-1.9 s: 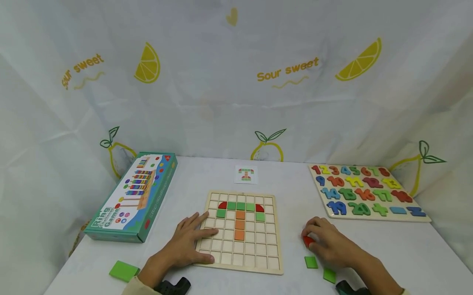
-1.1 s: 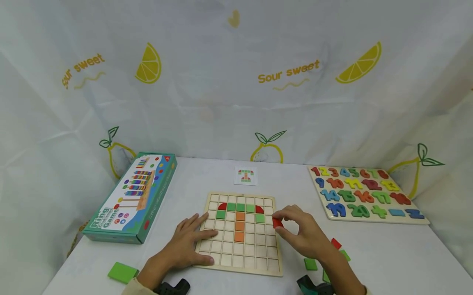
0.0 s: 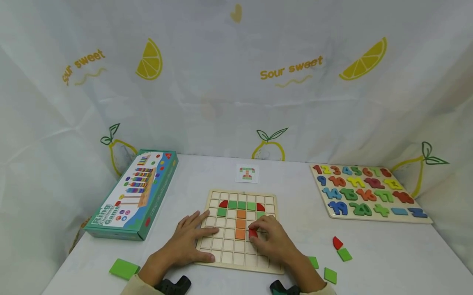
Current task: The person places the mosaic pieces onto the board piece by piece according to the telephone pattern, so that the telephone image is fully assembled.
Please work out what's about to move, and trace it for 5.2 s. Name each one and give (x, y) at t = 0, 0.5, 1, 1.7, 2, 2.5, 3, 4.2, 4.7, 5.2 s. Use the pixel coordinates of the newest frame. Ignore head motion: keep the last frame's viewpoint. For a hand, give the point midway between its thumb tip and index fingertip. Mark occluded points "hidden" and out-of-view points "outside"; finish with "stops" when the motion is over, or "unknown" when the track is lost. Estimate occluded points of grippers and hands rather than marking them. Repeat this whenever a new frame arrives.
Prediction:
red quarter-circle tile: (337, 243) (337, 243) (337, 243) (337, 243) (337, 243) (337, 243) (337, 244) (327, 226) (296, 218) (256, 219)
right hand: (255, 235) (254, 237) (269, 225) (331, 226) (341, 231) (341, 241) (339, 244) (332, 225) (302, 217) (261, 220)

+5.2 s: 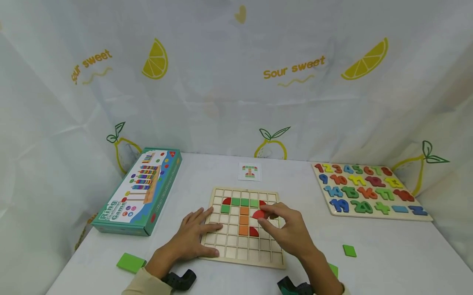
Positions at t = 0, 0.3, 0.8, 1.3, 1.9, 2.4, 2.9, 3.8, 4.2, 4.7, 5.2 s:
red quarter-circle tile: (260, 215) (244, 216) (236, 222) (233, 229) stops
green square tile: (350, 251) (350, 251) (350, 251) (350, 251) (350, 251) (350, 251) (350, 251) (350, 251) (350, 251) (349, 243) (342, 228)
right hand: (264, 216) (249, 217) (240, 224) (238, 229) (238, 228) (251, 220) (294, 214) (347, 238) (353, 250) (355, 247) (346, 232)

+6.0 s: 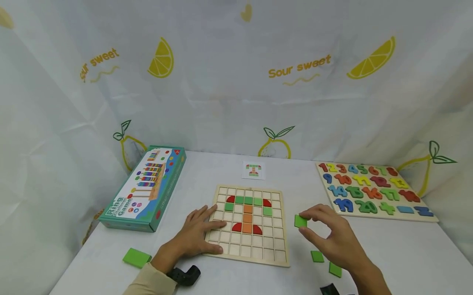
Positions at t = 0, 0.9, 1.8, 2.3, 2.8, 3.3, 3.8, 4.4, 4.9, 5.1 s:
green square tile: (301, 221) (261, 234) (257, 239) stops
green square tile: (317, 256) (317, 256) (317, 256) (317, 256) (317, 256) (317, 256) (317, 246) (289, 225) (259, 224) (253, 227)
right hand: (305, 224) (264, 238) (263, 242) (277, 235) (313, 246) (321, 262) (320, 251) (293, 229) (263, 228) (256, 232)

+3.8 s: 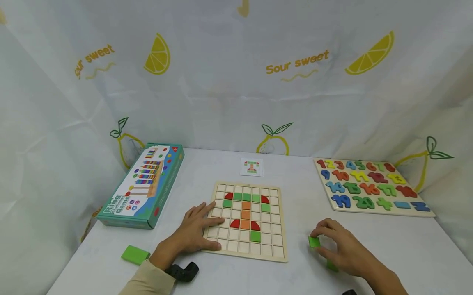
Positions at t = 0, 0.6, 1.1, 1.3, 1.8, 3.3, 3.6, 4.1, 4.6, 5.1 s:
green square tile: (314, 242) (286, 221) (257, 221) (251, 223) (245, 233) stops
green square tile: (332, 266) (332, 266) (332, 266) (332, 266) (332, 266) (332, 266) (332, 266) (332, 266) (325, 260) (317, 240)
right hand: (317, 247) (290, 225) (261, 225) (254, 228) (249, 236) (316, 241) (327, 246) (337, 261) (332, 262) (326, 243)

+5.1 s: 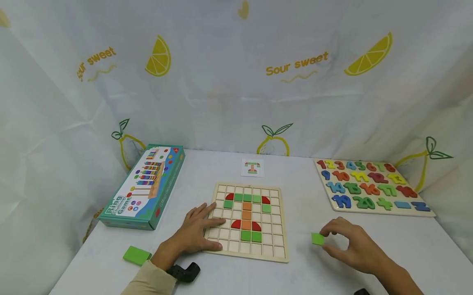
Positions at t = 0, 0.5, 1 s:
green square tile: (318, 239) (289, 226) (254, 222)
right hand: (326, 243) (298, 229) (262, 226)

